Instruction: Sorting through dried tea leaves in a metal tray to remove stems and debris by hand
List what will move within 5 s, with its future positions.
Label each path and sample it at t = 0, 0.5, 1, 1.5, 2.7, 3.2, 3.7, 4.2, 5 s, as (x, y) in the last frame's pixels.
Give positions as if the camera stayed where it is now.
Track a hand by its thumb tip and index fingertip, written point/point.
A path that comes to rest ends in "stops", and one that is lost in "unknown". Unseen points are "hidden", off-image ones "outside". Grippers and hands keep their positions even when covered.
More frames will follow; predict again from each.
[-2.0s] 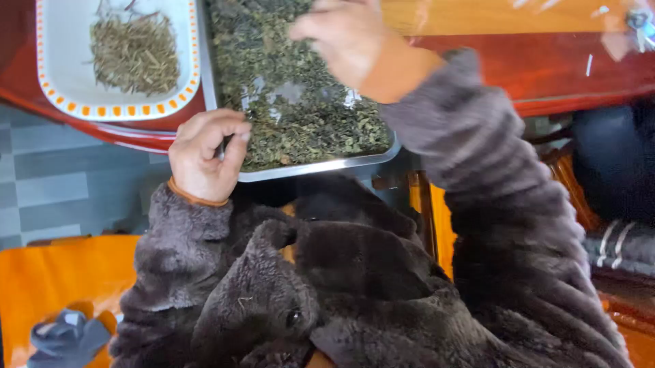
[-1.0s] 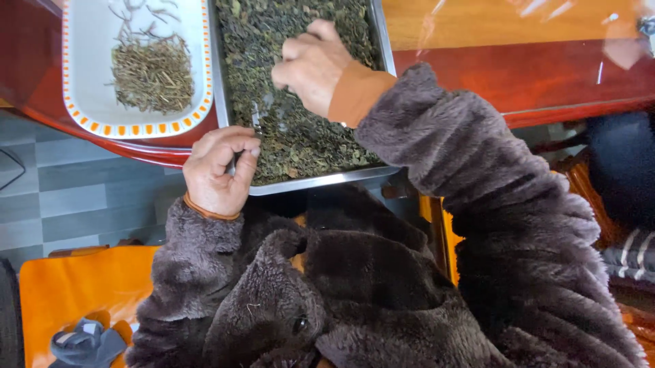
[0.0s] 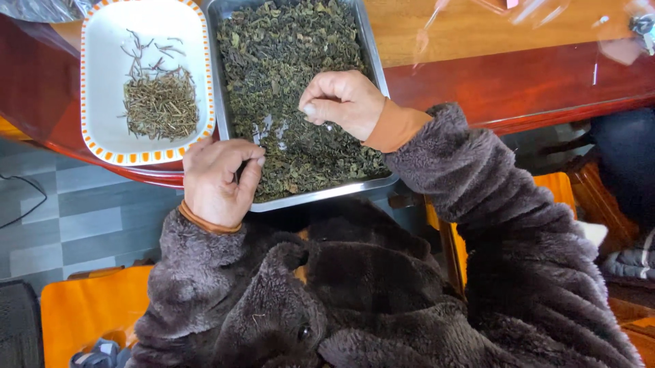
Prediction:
left hand: (258, 158)/(260, 158) (247, 163)/(244, 162) (270, 171)/(270, 170) (267, 170)/(266, 174) (252, 141)/(267, 148) (281, 108)/(298, 110) (286, 111)/(288, 110) (290, 112)/(284, 112) (273, 116)/(282, 112)
right hand: (305, 109)/(303, 110) (323, 98)/(323, 108) (368, 143)/(357, 153) (368, 102)/(351, 114) (344, 114)/(341, 125) stops

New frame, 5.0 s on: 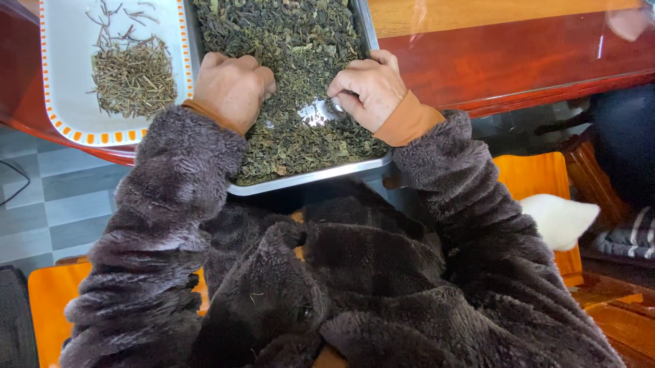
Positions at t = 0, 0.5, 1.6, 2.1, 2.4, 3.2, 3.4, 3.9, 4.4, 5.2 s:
left hand: (260, 94)/(269, 89) (251, 95)/(255, 100) (251, 110)/(251, 106) (249, 110)/(250, 106) (250, 112)/(250, 106) (252, 111)/(253, 107) (251, 111)/(252, 107) (251, 112)/(252, 105) (251, 111)/(252, 107) (258, 105)/(253, 103)
right hand: (340, 93)/(335, 100) (327, 94)/(328, 95) (318, 91)/(307, 96) (297, 39)/(293, 55) (280, 40)/(273, 47) (333, 33)/(329, 42) (328, 31)/(305, 20) (312, 31)/(304, 29) (316, 31)/(313, 42) (290, 68)/(284, 69)

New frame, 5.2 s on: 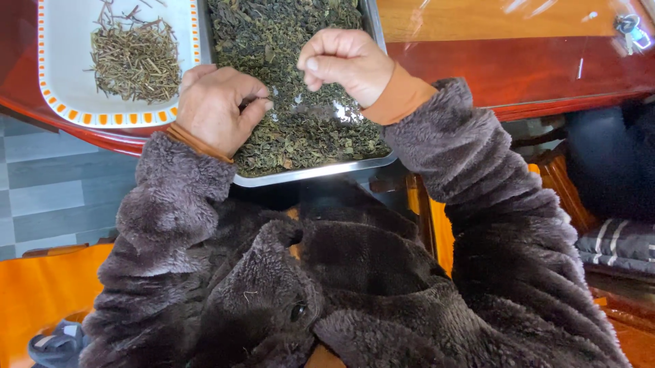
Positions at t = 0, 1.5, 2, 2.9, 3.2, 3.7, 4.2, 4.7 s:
left hand: (268, 100)/(264, 97) (353, 217)/(349, 238) (194, 220)/(179, 167) (234, 81)/(256, 52) (264, 112)/(280, 103) (224, 91)/(251, 61) (228, 106)/(233, 80) (224, 106)/(232, 79)
right hand: (306, 64)/(300, 65) (342, 104)/(331, 96) (368, 107)/(363, 107) (362, 119)/(357, 119) (366, 119)/(352, 123) (356, 93)/(318, 77) (311, 120)/(284, 117) (268, 71)/(266, 80)

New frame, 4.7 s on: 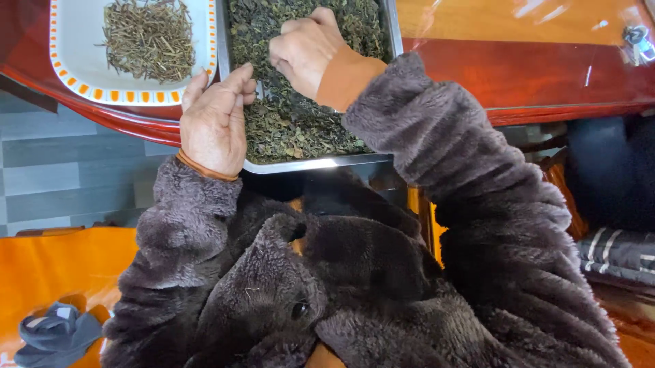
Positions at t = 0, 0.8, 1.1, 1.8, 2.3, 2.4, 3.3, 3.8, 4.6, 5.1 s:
left hand: (240, 92)/(249, 65) (241, 97)/(255, 69) (271, 92)/(271, 84) (234, 77)/(241, 72) (235, 78)/(245, 78) (235, 78)/(244, 78) (298, 78)/(299, 76) (163, 35)/(174, 37) (244, 98)/(260, 97) (245, 102)/(257, 97)
right hand: (282, 60)/(280, 70) (301, 58)/(292, 69) (296, 71)/(297, 76) (280, 70)/(283, 75) (283, 62)/(285, 67) (287, 66)/(286, 66) (301, 77)/(298, 82) (288, 88)/(278, 91) (294, 81)/(290, 83) (293, 79)/(295, 83)

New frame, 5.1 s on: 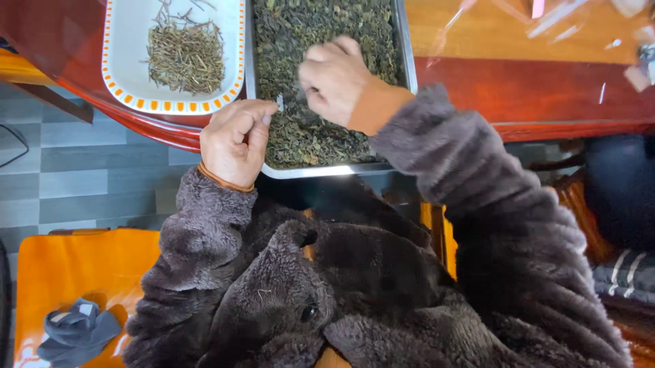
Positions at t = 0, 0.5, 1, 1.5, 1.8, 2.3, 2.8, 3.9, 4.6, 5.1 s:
left hand: (265, 111)/(276, 107) (321, 105)/(319, 91) (254, 57)/(260, 67) (196, 72)/(202, 62) (218, 96)/(226, 94) (239, 126)/(249, 110) (249, 133)/(261, 119) (280, 111)/(301, 96) (280, 125)/(306, 110) (290, 122)/(303, 111)
right hand: (309, 92)/(311, 96) (322, 95)/(318, 99) (317, 96)/(317, 98) (289, 116)/(286, 118) (318, 98)/(320, 102) (294, 125)/(267, 132) (322, 75)/(325, 73) (373, 91)/(367, 99) (362, 97)/(361, 96) (368, 90)/(373, 93)

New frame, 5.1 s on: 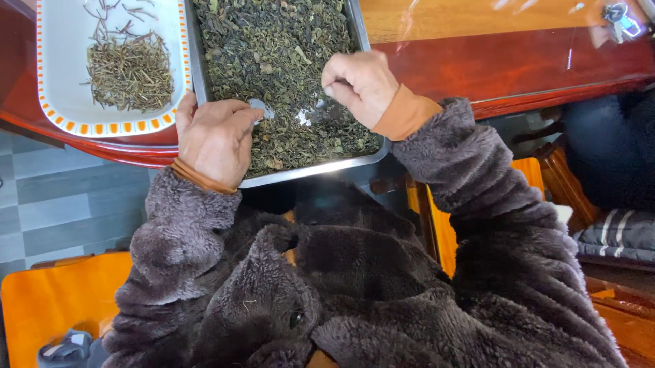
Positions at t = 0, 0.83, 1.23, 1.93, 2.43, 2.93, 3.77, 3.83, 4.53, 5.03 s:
small dried tea sprig: hidden hidden hidden hidden (315, 90) (285, 110) hidden hidden hidden hidden
left hand: (249, 127)/(261, 114) (294, 115)/(294, 109) (246, 91)/(242, 104) (208, 89)/(198, 80) (274, 115)/(275, 108) (292, 112)/(282, 106) (148, 61)/(146, 74) (142, 61)/(132, 75) (249, 142)/(250, 143) (249, 146)/(251, 145)
right hand: (324, 85)/(329, 88) (298, 121)/(287, 101) (309, 79)/(304, 77) (315, 72)/(316, 77) (317, 87)/(317, 86) (294, 96)/(294, 94) (352, 80)/(342, 89) (350, 87)/(340, 93) (319, 85)/(286, 85) (317, 109)/(288, 97)

